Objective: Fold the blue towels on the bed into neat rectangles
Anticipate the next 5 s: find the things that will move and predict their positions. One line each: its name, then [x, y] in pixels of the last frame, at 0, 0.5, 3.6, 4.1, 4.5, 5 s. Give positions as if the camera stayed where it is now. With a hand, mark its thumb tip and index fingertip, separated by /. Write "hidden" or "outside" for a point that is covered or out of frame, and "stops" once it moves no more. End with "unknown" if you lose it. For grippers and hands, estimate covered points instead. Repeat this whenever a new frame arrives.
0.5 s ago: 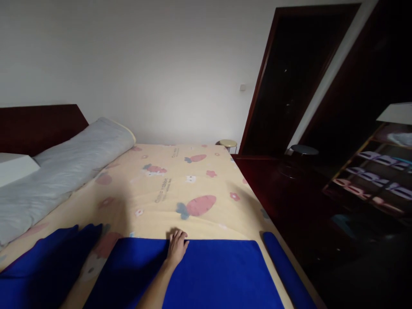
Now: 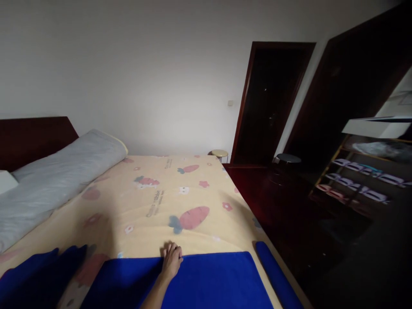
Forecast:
blue towel: [183, 289] [182, 301] [183, 308] [184, 308] [184, 303] [184, 296]
left hand: [180, 259]/[181, 257] [143, 227]/[142, 229] outside outside outside outside/[170, 289]

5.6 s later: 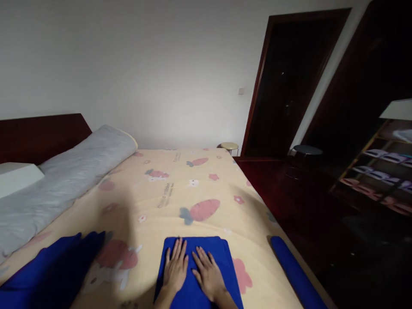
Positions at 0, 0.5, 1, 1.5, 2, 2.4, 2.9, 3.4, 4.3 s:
blue towel: [194, 278] [195, 277] [196, 288] [197, 308] outside [197, 308] [198, 303] [198, 292] [198, 298]
left hand: [183, 258]/[185, 243] [179, 258]/[179, 242] outside outside outside outside outside unknown
right hand: [196, 269]/[195, 251] [211, 257]/[214, 240] unknown

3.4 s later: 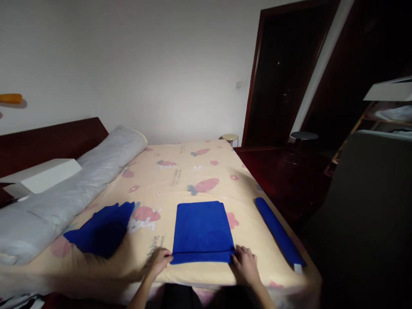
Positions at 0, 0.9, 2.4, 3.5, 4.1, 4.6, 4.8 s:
right hand: [234, 253]/[233, 251] [231, 268]/[228, 260] [209, 272]/[207, 255] [236, 265]/[227, 254] [234, 247]/[231, 246] [213, 255]/[206, 246] [225, 255]/[222, 243]

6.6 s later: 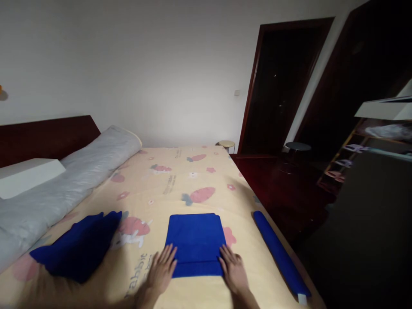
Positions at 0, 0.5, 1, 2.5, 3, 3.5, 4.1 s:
blue towel: [196, 244] [196, 242] [195, 245] [196, 252] stops
left hand: [174, 262]/[178, 248] [183, 262]/[187, 247] [167, 287]/[180, 271] [177, 278]/[181, 261] [159, 271]/[162, 256] [161, 266]/[165, 251] [160, 266]/[164, 250]
right hand: [218, 261]/[216, 250] [206, 260]/[204, 247] [230, 282]/[218, 266] [217, 275]/[214, 259] [226, 267]/[224, 254] [226, 263]/[224, 252] [229, 263]/[225, 249]

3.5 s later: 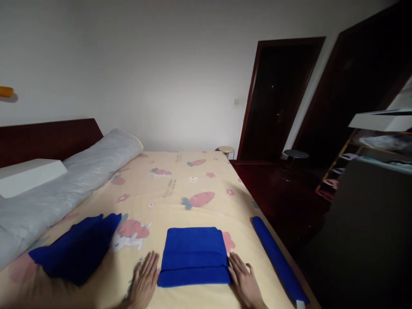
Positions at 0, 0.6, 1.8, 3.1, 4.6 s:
right hand: [225, 267]/[223, 255] [228, 267]/[224, 253] [232, 260]/[229, 246] [201, 278]/[196, 261] [234, 266]/[228, 252]

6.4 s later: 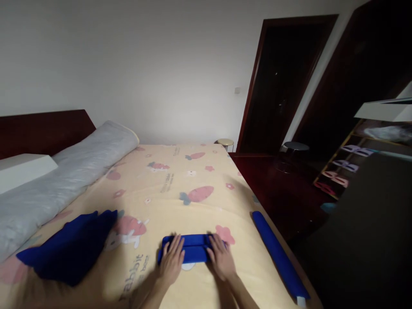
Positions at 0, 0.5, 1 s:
left hand: [181, 253]/[185, 239] [162, 259]/[167, 244] [173, 244]/[178, 238]
right hand: [207, 251]/[206, 238] [227, 260]/[223, 244] [215, 242]/[210, 234]

